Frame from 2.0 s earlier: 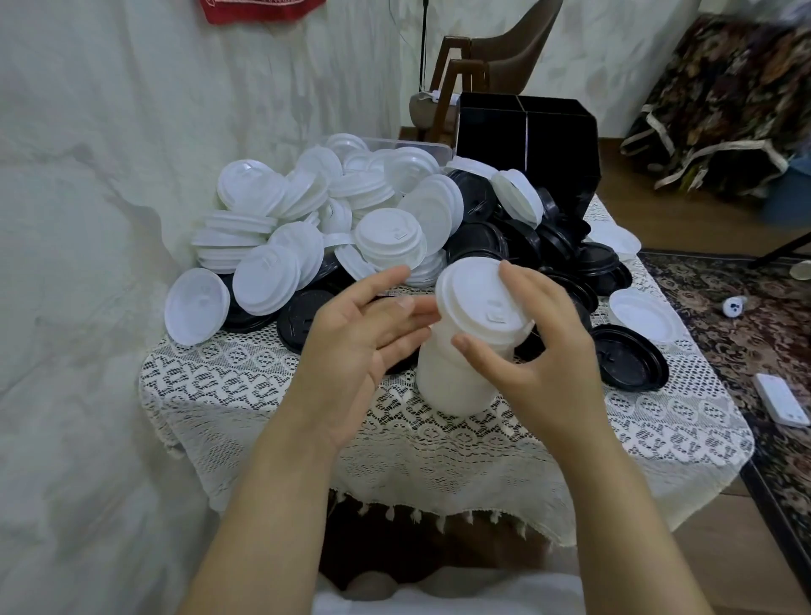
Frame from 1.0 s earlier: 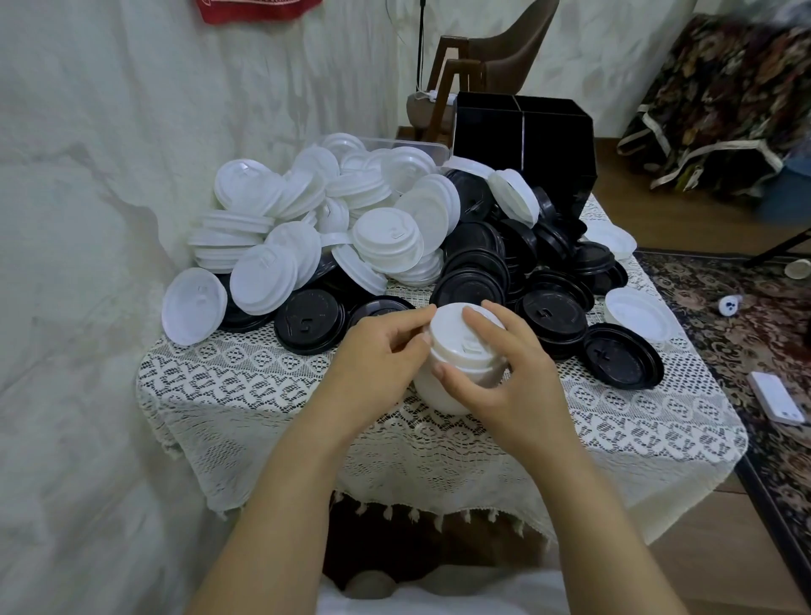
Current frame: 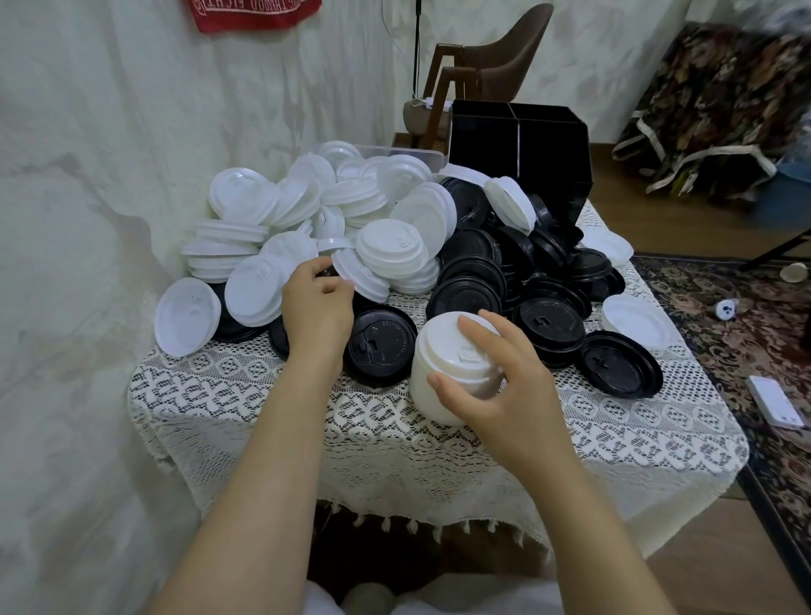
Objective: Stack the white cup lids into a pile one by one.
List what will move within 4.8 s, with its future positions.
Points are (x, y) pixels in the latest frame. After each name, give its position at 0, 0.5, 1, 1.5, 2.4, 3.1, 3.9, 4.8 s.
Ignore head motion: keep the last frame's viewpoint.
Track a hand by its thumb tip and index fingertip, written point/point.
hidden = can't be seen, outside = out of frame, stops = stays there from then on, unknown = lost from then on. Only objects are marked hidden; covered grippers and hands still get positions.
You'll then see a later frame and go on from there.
white cup lid: (360, 275) (360, 267) (413, 273) (474, 296) (462, 341) stops
white cup lid: (389, 242) (389, 242) (389, 242) (389, 242) (389, 242) (389, 242) (406, 257) (411, 261)
left hand: (349, 283)/(337, 261) (347, 286)/(334, 266) (400, 309)/(391, 290) (427, 330)/(433, 306) (429, 349)/(439, 309) (419, 340)/(438, 306) (407, 297)/(400, 277) (428, 290)/(393, 237)
right hand: (430, 379)/(451, 320) (430, 380)/(453, 321) (432, 350)/(490, 267) (447, 338)/(487, 261) (449, 384)/(448, 314) (432, 381)/(456, 310) stops

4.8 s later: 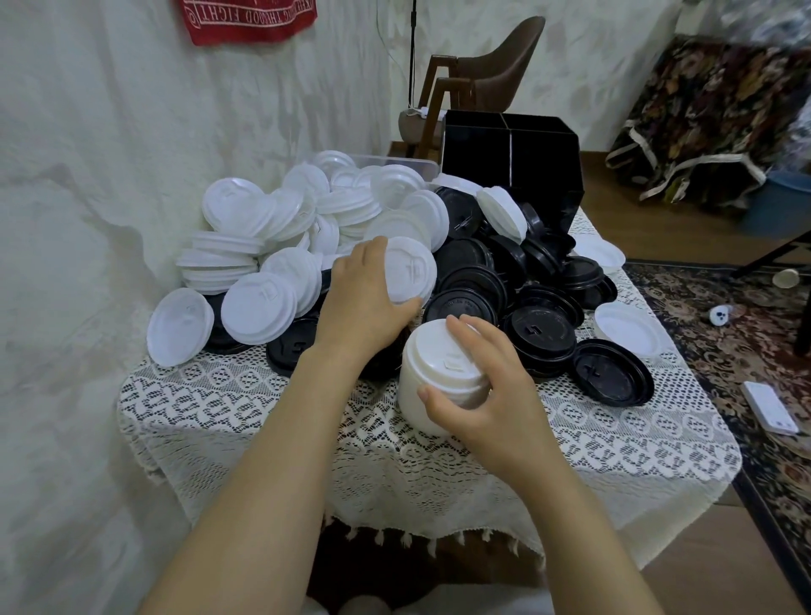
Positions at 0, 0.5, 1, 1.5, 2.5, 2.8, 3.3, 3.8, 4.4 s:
white cup lid: (403, 270) (418, 285) (439, 327) (455, 331) (449, 349) stops
white cup lid: hidden hidden (394, 280) (394, 280) (394, 280) (401, 286) (391, 293) (372, 309) (367, 289)
left hand: (420, 299)/(386, 246) (438, 322)/(405, 244) (441, 368)/(452, 275) (435, 360)/(436, 283) (384, 304)/(376, 274) (385, 304)/(385, 308) (363, 289)/(363, 262) (346, 298)/(364, 271) (340, 285)/(329, 256)
right hand: (421, 391)/(442, 317) (420, 390)/(444, 315) (431, 374)/(460, 286) (431, 379)/(474, 286) (425, 391)/(437, 329) stops

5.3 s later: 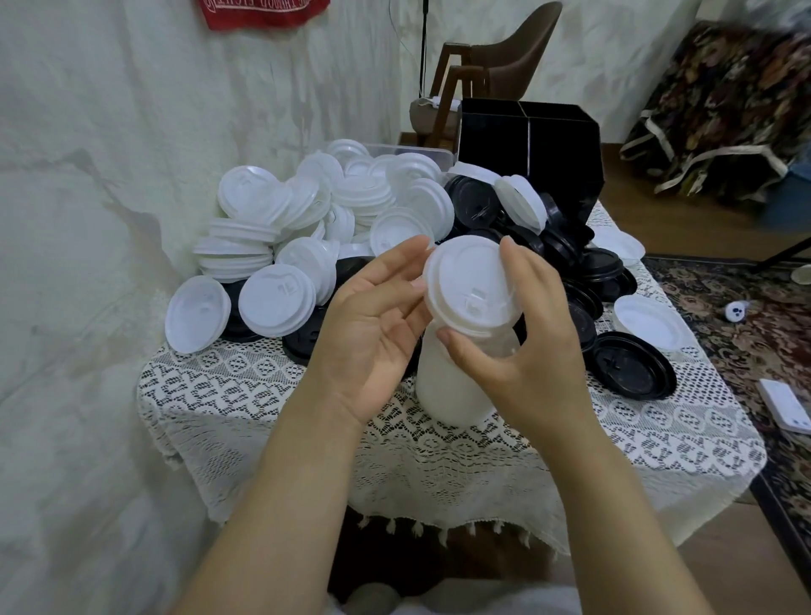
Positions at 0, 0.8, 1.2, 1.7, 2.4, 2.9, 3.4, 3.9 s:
white cup lid: (473, 285) (475, 336) (473, 339) (469, 341) (469, 341) (469, 341) (469, 341) hidden
white cup lid: (400, 233) (400, 233) (400, 233) (400, 233) (403, 235) (410, 258) (461, 277) (485, 310)
left hand: (428, 286)/(432, 242) (438, 317)/(466, 295) (438, 321)/(476, 303) (412, 289)/(437, 273) (391, 265)/(393, 267) (388, 263)/(391, 259) (413, 282)/(419, 255) (413, 294)/(419, 268)
right hand: (441, 329)/(502, 243) (447, 380)/(470, 295) (434, 371)/(463, 297) (439, 375)/(459, 300) (437, 374)/(458, 299) (438, 376)/(461, 303) (432, 362)/(509, 250) (453, 353)/(490, 271)

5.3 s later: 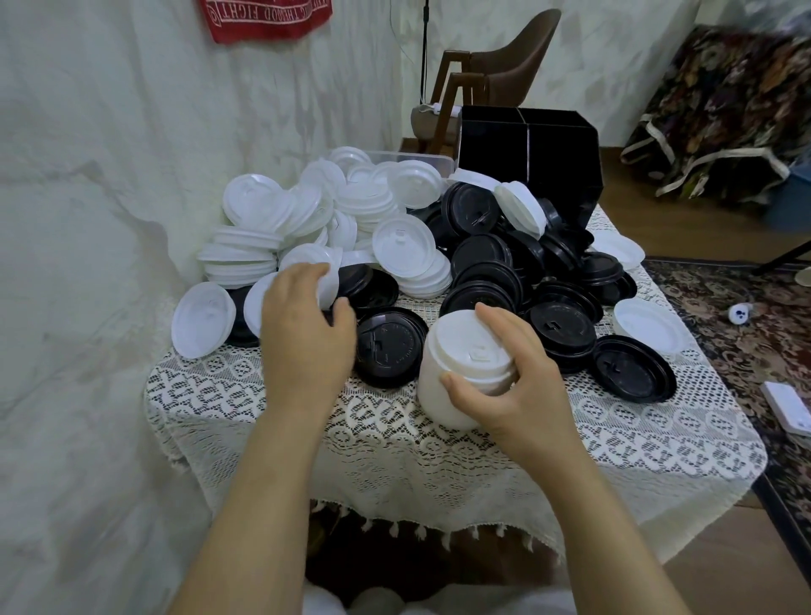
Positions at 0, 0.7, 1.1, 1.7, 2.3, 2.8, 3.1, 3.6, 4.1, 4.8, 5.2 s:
white cup lid: (262, 303) (292, 295) (387, 283) (476, 323) (476, 340) (475, 342) (474, 341) (474, 341) (474, 341) (474, 341) hidden
white cup lid: (312, 268) (312, 268) (312, 268) (312, 268) (312, 268) (312, 268) (322, 274) (324, 271) (414, 253) (503, 295) (490, 298)
left hand: (338, 298)/(320, 266) (325, 300)/(289, 269) (423, 315)/(388, 234) (481, 369)/(475, 268) (466, 357)/(478, 312) (457, 358)/(465, 303) (348, 287)/(306, 250) (343, 282)/(293, 245) (429, 287)/(398, 198) (452, 334)/(458, 262) (454, 319)/(459, 273)
right hand: (441, 378)/(469, 308) (444, 375)/(468, 308) (441, 370)/(491, 277) (469, 370)/(496, 296) (454, 372)/(481, 306) (437, 379)/(472, 309) (435, 382)/(472, 309) (442, 382)/(472, 307) (434, 384)/(468, 302) (538, 323)/(533, 276) (492, 333)/(523, 271)

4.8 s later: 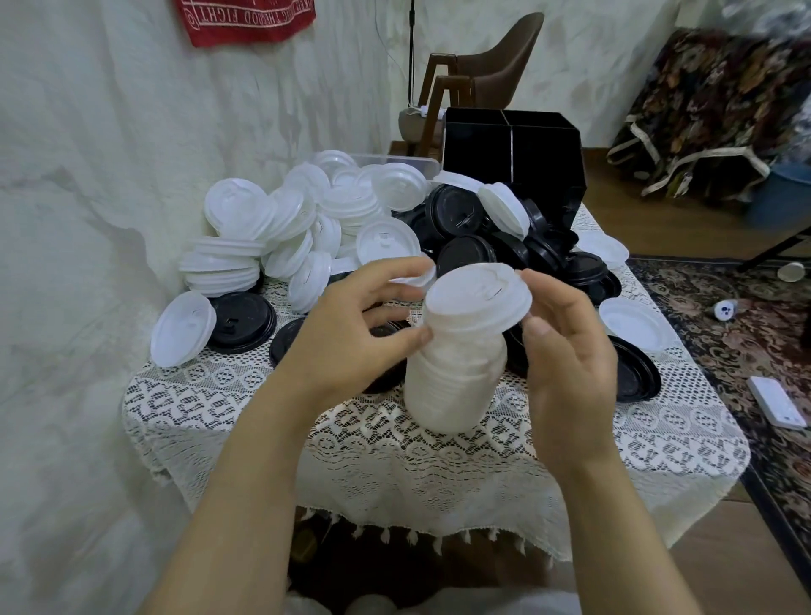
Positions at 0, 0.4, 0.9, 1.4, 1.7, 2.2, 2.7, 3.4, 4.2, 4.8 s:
white cup lid: (478, 298) (465, 301) (462, 334) (456, 340) (455, 342) (457, 338) (457, 338) (457, 338) hidden hidden
white cup lid: (309, 280) (309, 280) (309, 280) (309, 280) (309, 280) (309, 280) (317, 274) (407, 282) (460, 335) (457, 342)
left hand: (434, 338)/(438, 265) (435, 322)/(440, 275) (448, 355)/(455, 306) (448, 361)/(453, 314) (441, 360)/(449, 323) (313, 294)/(284, 273) (334, 277)/(292, 280) (425, 332)/(389, 250) (483, 386)/(466, 303) (471, 372)/(466, 311)
right hand: (518, 325)/(514, 278) (472, 337)/(503, 273) (459, 377)/(466, 306) (423, 370)/(452, 304) (423, 381)/(449, 314) (428, 381)/(449, 315) (431, 377)/(450, 315) (422, 377)/(466, 288) (468, 358)/(457, 303) (444, 355)/(451, 310)

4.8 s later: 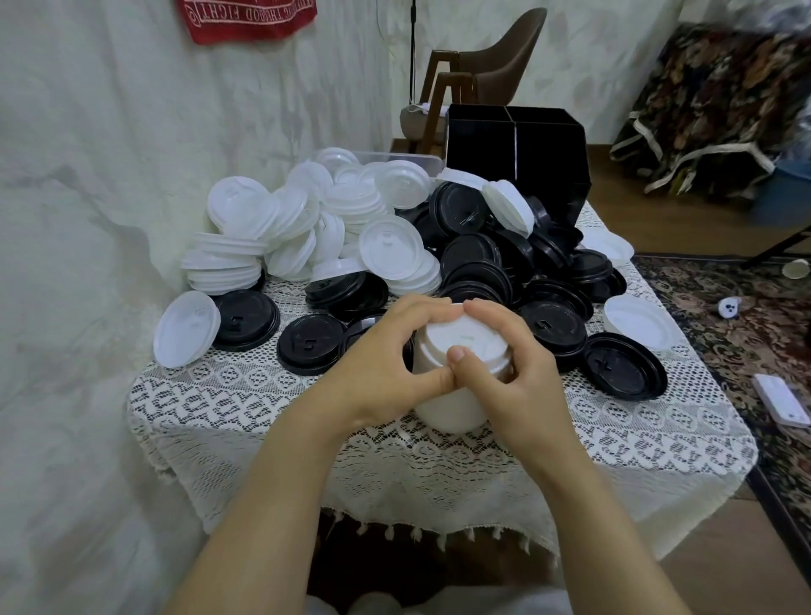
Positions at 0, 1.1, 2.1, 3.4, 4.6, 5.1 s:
white cup lid: (390, 246) (391, 248) (433, 280) (468, 330) stops
white cup lid: (337, 268) (337, 268) (337, 268) (337, 268) (337, 268) (357, 279)
left hand: (477, 369)/(471, 309) (388, 288)/(397, 278) (383, 254)/(388, 232) (429, 314)/(457, 291) (353, 281)/(336, 247) (364, 305)/(354, 282)
right hand: (450, 353)/(456, 308) (449, 353)/(457, 306) (449, 352)/(502, 247) (432, 361)/(459, 300) (440, 369)/(453, 312) (435, 367)/(452, 313)

